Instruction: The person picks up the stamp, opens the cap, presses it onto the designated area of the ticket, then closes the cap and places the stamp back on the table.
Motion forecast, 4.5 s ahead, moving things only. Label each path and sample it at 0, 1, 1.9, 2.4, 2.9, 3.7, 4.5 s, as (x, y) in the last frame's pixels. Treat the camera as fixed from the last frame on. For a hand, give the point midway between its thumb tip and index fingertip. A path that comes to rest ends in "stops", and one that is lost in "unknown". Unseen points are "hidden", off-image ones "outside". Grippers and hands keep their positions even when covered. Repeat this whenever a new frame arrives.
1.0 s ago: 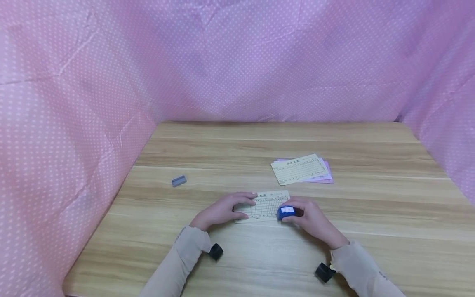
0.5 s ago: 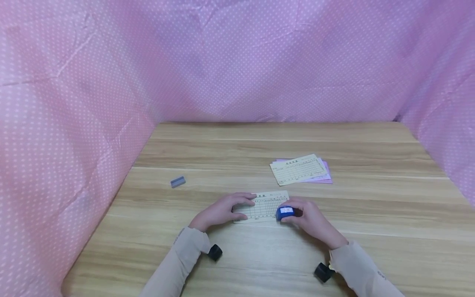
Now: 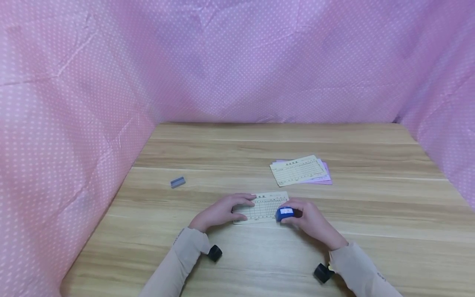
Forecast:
blue stamp: (285, 214) (285, 214) (291, 204) stops
left hand: (250, 215) (250, 215) (250, 215) (250, 214) (247, 206) (241, 204) (241, 206)
right hand: (279, 218) (279, 219) (287, 205) stops

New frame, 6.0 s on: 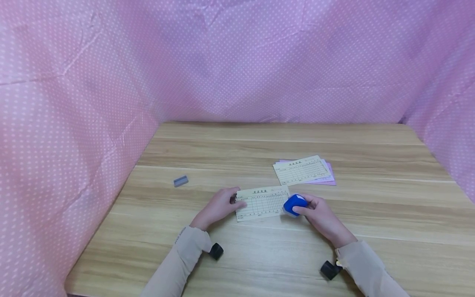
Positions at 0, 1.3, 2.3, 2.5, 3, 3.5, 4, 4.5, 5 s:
cream paper ticket: (263, 203) (263, 195) (261, 187) (260, 186) (261, 182) (265, 177) (272, 172) (279, 167) (286, 163)
left hand: (241, 206) (241, 198) (240, 188) (240, 187) (240, 184) (245, 178) (252, 173) (259, 168) (267, 164)

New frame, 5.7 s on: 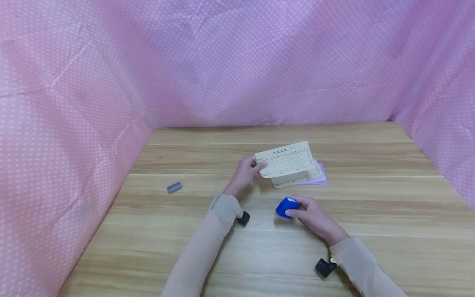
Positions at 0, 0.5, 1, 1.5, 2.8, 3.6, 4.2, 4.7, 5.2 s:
cream paper ticket: (284, 160) (287, 158) (289, 159) (290, 161) (291, 168) stops
left hand: (266, 164) (268, 162) (271, 163) (274, 163) (274, 171) (272, 171) (270, 168) (269, 169) (269, 163)

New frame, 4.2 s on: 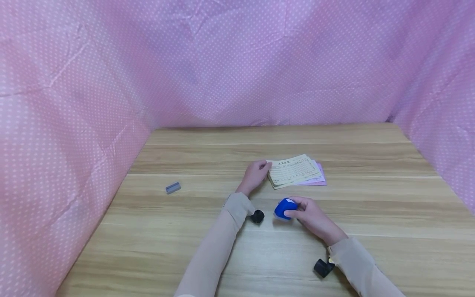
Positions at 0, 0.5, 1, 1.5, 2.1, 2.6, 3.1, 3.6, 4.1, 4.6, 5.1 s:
left hand: (269, 169) (268, 169) (268, 164) (269, 167) (270, 162) (265, 159) (249, 158) (235, 159) (224, 160) (212, 163) (196, 164)

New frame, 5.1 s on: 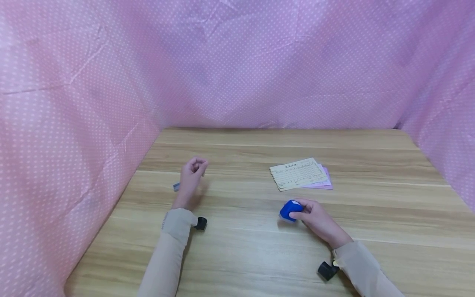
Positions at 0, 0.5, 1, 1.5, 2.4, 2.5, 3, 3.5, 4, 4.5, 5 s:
small gray stamp cap: (177, 187) (177, 187) (177, 187) (177, 187) (177, 187) (177, 187) (181, 185) (180, 185) (179, 179) (191, 179) (198, 179)
left hand: (205, 163) (193, 166) (187, 170) (186, 174) (180, 183) (180, 183) (180, 186) (179, 186) (179, 180) (190, 181) (198, 181)

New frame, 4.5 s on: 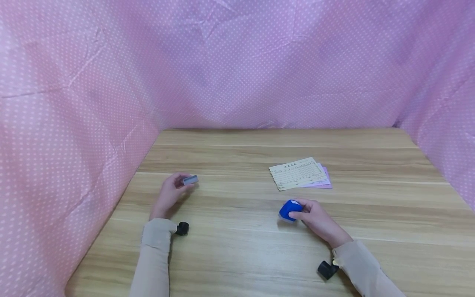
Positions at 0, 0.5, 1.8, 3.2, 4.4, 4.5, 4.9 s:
small gray stamp cap: (190, 180) (198, 179) (227, 189) (249, 200) (266, 209) (267, 209) (271, 210)
left hand: (189, 182) (197, 182) (228, 191) (252, 204) (268, 214) (269, 214) (276, 216)

